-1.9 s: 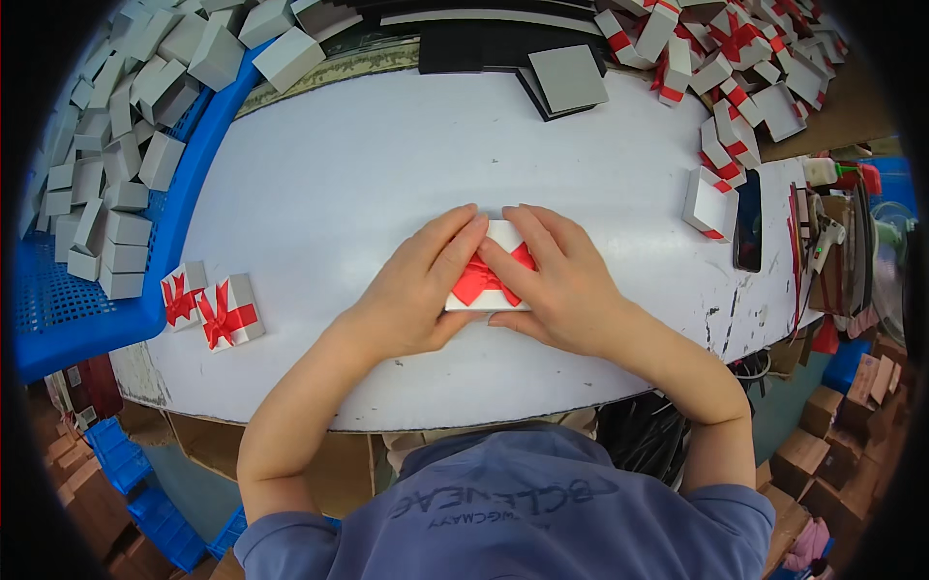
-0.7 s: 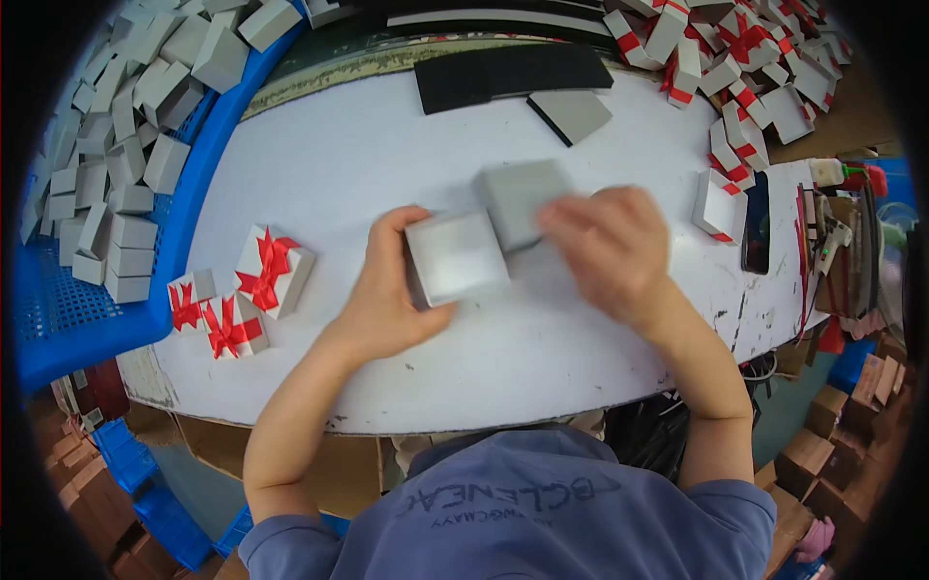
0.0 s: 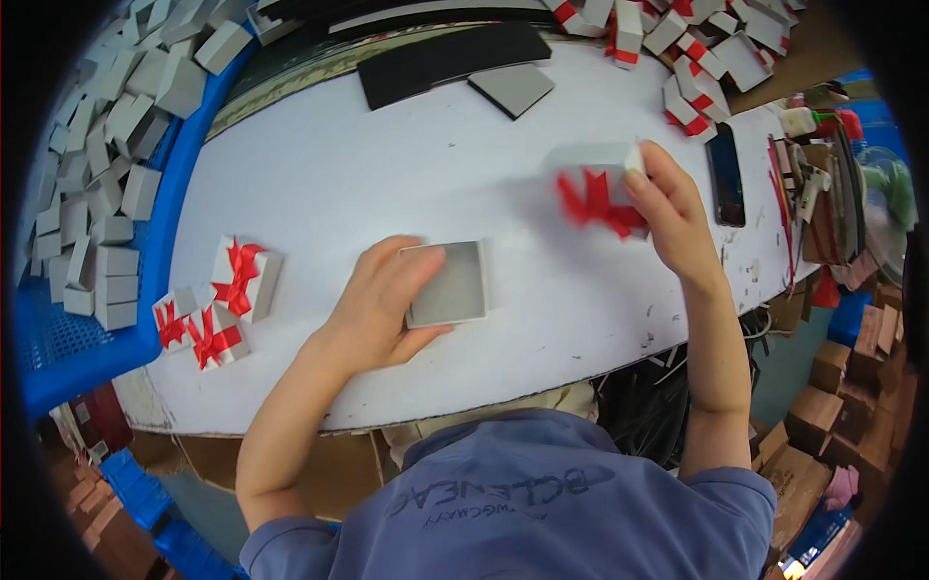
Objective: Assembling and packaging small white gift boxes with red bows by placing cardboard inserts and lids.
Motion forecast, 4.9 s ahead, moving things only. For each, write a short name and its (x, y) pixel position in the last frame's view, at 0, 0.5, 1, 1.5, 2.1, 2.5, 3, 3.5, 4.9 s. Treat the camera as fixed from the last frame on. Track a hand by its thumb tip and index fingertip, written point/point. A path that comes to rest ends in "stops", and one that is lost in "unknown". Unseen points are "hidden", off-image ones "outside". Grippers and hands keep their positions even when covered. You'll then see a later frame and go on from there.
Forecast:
white lid with red bow: (602, 193) (458, 246) (288, 223) (171, 311) stops
grey and black foam insert strip: (453, 62) (453, 62) (448, 61) (471, 111) (508, 82) stops
white box base: hidden hidden hidden hidden (304, 198) (413, 259) (392, 263) (434, 263) hidden
grey square insert: hidden hidden hidden hidden (422, 167) (425, 239) (393, 261) (436, 271) hidden
white lid with red bow: hidden hidden hidden hidden hidden (623, 21) (566, 24) (431, 209) (198, 285)
white box base: hidden hidden hidden hidden (244, 155) (244, 155) (244, 155) (244, 155) (409, 247)
left hand: (444, 332)/(445, 254) (464, 288)/(431, 182) (302, 264)/(265, 208) (263, 72)/(252, 32) (314, 238)/(286, 225) (450, 292)/(404, 209) (400, 312)/(414, 262) (445, 305)/(380, 168) (422, 302)/(428, 240)
right hand: (613, 178)/(611, 166) (489, 238)/(493, 210) (440, 124)/(412, 80) (470, 163)/(447, 144) (474, 183)/(435, 158) (463, 280)/(431, 265) (543, 39)/(556, 19) (428, 178)/(439, 181) (534, 156)/(513, 142)

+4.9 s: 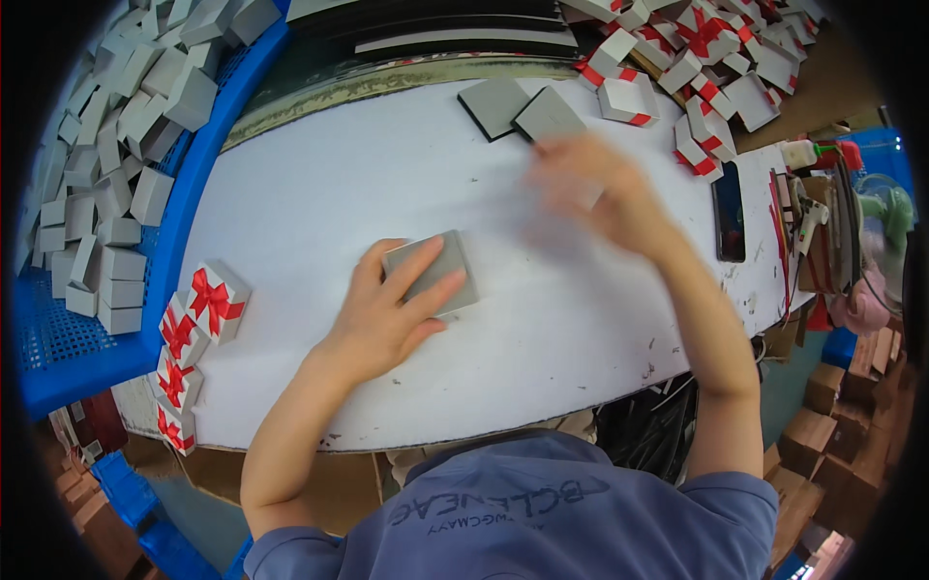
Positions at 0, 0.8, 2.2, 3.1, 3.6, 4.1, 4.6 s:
grey and black foam insert strip: (550, 117) (550, 117) (468, 244) (465, 247) (503, 228) (495, 364) (443, 341)
white lid with red bow: (627, 100) (466, 277) hidden hidden hidden hidden hidden
white box base: hidden hidden hidden (316, 165) (404, 244) (461, 314) (427, 302)
left hand: (439, 328)/(452, 271) (462, 313)/(460, 223) (58, 214)/(46, 242) (139, 120)/(148, 143) (390, 325)/(373, 289) (475, 368)/(472, 314) (442, 359)/(452, 332)
right hand: (558, 196)/(540, 181) (470, 247)/(467, 223) (486, 251)/(464, 210) (481, 254)/(459, 212) (514, 235)/(508, 213) (523, 350)/(505, 331) (561, 184)/(564, 164)

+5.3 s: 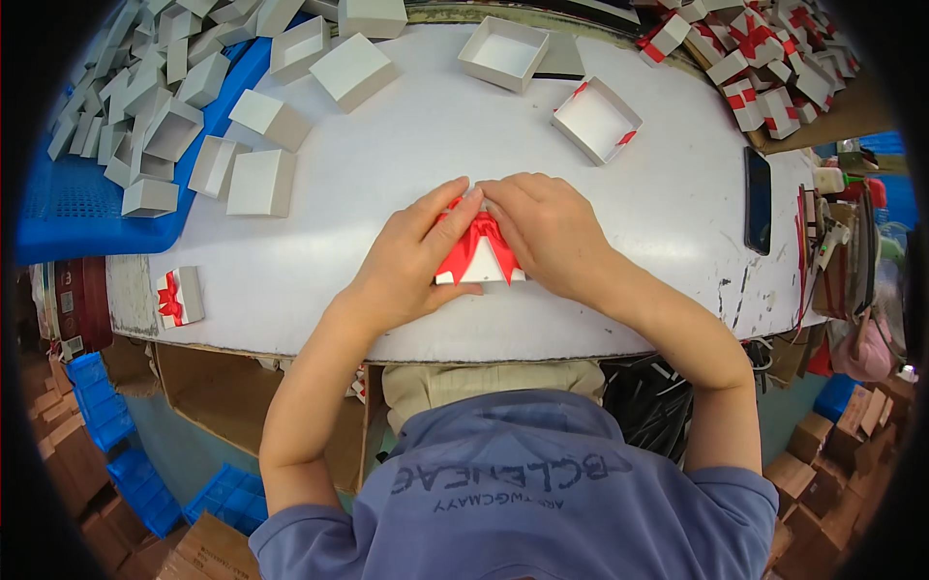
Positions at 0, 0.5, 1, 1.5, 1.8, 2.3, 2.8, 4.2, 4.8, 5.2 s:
grey square insert: (560, 55) (545, 56) (534, 186) (462, 238) hidden hidden hidden hidden hidden hidden
white box base: (504, 54) (504, 54) (531, 217) (462, 239) hidden hidden hidden hidden hidden hidden
white lid with red bow: (479, 244) (300, 242) (300, 242) (300, 242) (300, 242) (300, 242) (320, 255) (336, 240) (348, 243) (349, 245)
white lid with red bow: (597, 119) (597, 119) (597, 119) (568, 138) (490, 236) (451, 236) stops
left hand: (468, 290)/(481, 192) (527, 128)/(496, 48) (527, 236)/(502, 138) (461, 291)/(471, 228) (485, 278)/(486, 187) (343, 290)/(298, 192) (367, 292)/(305, 211) (370, 306)/(339, 232) (383, 287)/(340, 226) (391, 284)/(343, 237)
right hand: (490, 214)/(491, 205) (549, 64)/(543, 48) (546, 243)/(531, 233) (576, 132)/(578, 105) (489, 211)/(480, 185) (461, 185)/(453, 143) (350, 246)/(357, 224) (344, 209)/(359, 195) (406, 268)/(368, 228) (402, 270)/(358, 222)

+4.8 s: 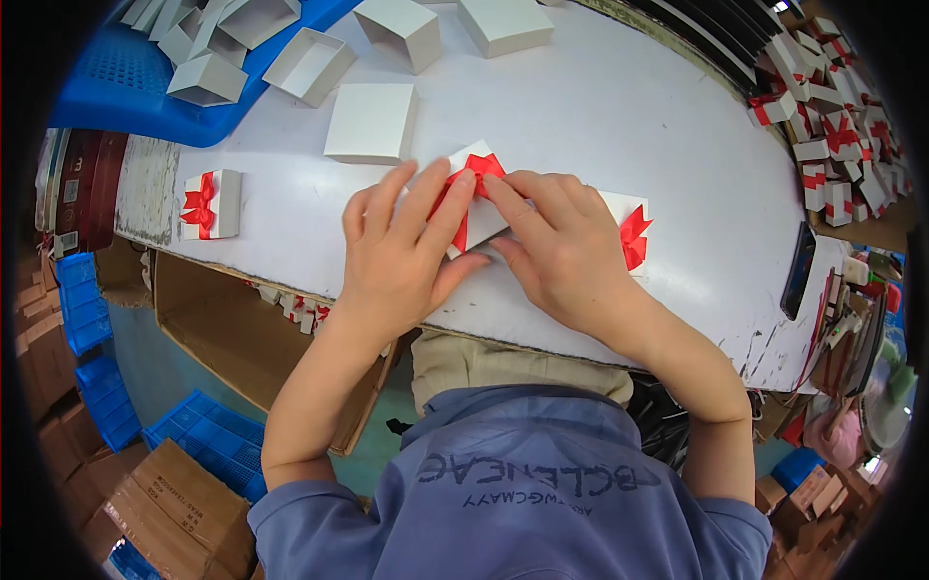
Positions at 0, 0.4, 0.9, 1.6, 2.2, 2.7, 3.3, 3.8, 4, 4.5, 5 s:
white lid with red bow: (470, 196) (466, 198) (464, 200) (460, 207) (237, 260) (237, 260) (237, 260) (237, 260) (237, 260) (237, 260) hidden
white lid with red bow: (617, 232) (617, 232) (617, 232) (608, 233) (573, 219) (584, 217) (573, 217) (585, 220) (585, 211) (409, 266) hidden
left hand: (476, 253)/(461, 174) (478, 250)/(454, 186) (482, 254)/(450, 179) (468, 258)/(460, 190) (553, 304)/(587, 215) (562, 309)/(589, 217) (548, 321)/(570, 252) (557, 330)/(568, 241) (563, 330)/(586, 228) (405, 308)/(411, 264) (502, 56)/outside
right hand: (511, 240)/(493, 187) (505, 240)/(483, 177) (505, 251)/(469, 180) (603, 298)/(653, 172) (546, 273)/(619, 158) (592, 229)/(596, 213) (607, 221)/(613, 205) (583, 240)/(601, 200) (584, 239)/(608, 192) (697, 86)/(734, 24) unknown

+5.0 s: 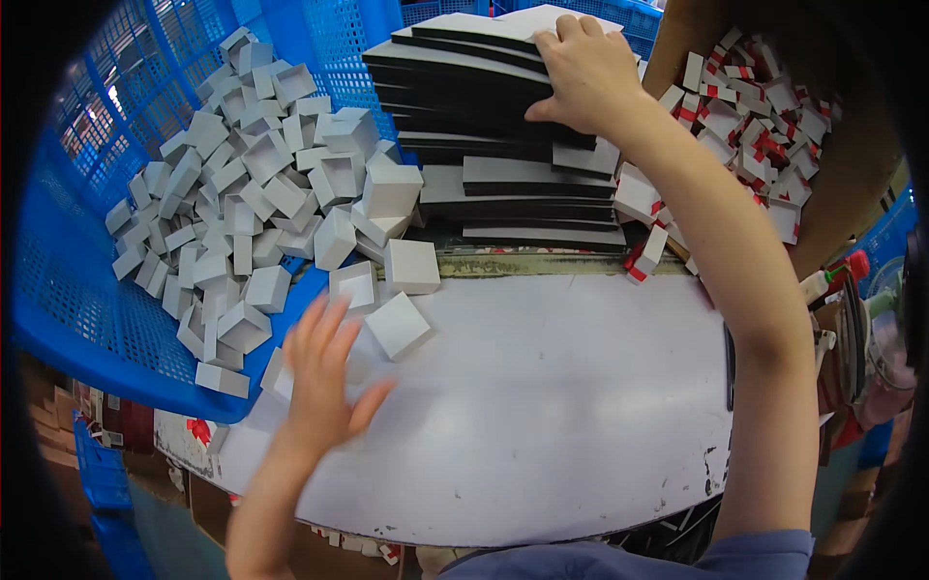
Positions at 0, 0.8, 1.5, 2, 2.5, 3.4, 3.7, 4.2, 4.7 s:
stack of grey foam inserts: hidden (551, 158) (544, 306) (547, 285) (566, 269) (532, 319) stops
white box base: hidden hidden hidden hidden hidden (528, 461) (499, 480) (492, 491) (472, 473)
grey square insert: hidden hidden hidden hidden hidden (528, 459) (500, 478) (492, 490) (472, 471)
left hand: (385, 382)/(358, 320) (482, 103)/(517, 34) (290, 286)/(255, 283) (400, 306)/(379, 257) (491, 409)/(435, 347) (540, 492)/(544, 451) (513, 513)/(525, 488) (505, 519)/(511, 500) (482, 504)/(495, 484)
right hand: (536, 101)/(542, 31) (567, 190)/(559, 142) (562, 332)/(545, 297) (565, 289)/(543, 261) (573, 264)/(555, 250) (615, 401)/(607, 385) (729, 236)/(762, 219) (727, 195)/(730, 195) (660, 311)/(686, 279)

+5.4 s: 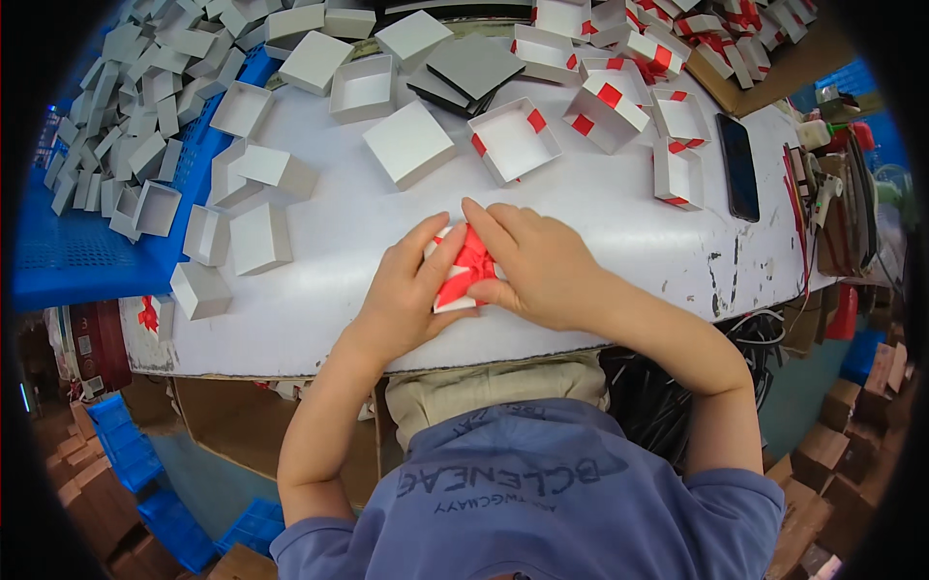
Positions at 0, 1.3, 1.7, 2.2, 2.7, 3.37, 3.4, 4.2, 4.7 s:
white lid with red bow: (464, 268) (214, 344) stops
white box base: (408, 142) (404, 270) (420, 284) hidden hidden hidden hidden hidden hidden
grey square insert: (475, 64) (399, 269) hidden hidden hidden hidden hidden hidden hidden
white lid with red bow: (514, 141) (514, 134) (441, 256) (316, 304) hidden hidden hidden hidden hidden
white box base: (260, 238) (260, 238) (260, 238) (260, 238) (259, 255) (408, 264) (409, 266) hidden hidden
grey square insert: hidden (464, 78) (464, 78) (464, 78) (467, 85) (409, 264) (410, 265) hidden hidden
white lid with red bow: (605, 112) (605, 112) (605, 112) (605, 112) (605, 112) (602, 110) (602, 122) (396, 293) (246, 318)
white box base: (276, 170) (276, 170) (276, 170) (276, 170) (276, 170) (276, 170) (276, 170) (276, 170) (395, 210)
grey square insert: hidden hidden hidden hidden hidden (476, 91) (476, 91) (476, 91) (448, 127)
left hand: (470, 312)/(463, 232) (419, 320)/(428, 276) (452, 302)/(391, 210) (338, 338)/(290, 278) (283, 270)/(245, 212) (412, 315)/(430, 272) (409, 317)/(431, 273) (414, 341)/(387, 251) (401, 246)/(378, 227)
right hand: (472, 291)/(468, 208) (505, 214)/(508, 187) (446, 226)/(437, 217) (470, 104)/(451, 73) (490, 102)/(470, 82) (600, 147)/(603, 107) (615, 141)/(615, 106) (493, 264)/(452, 222) (499, 146)/(476, 125)

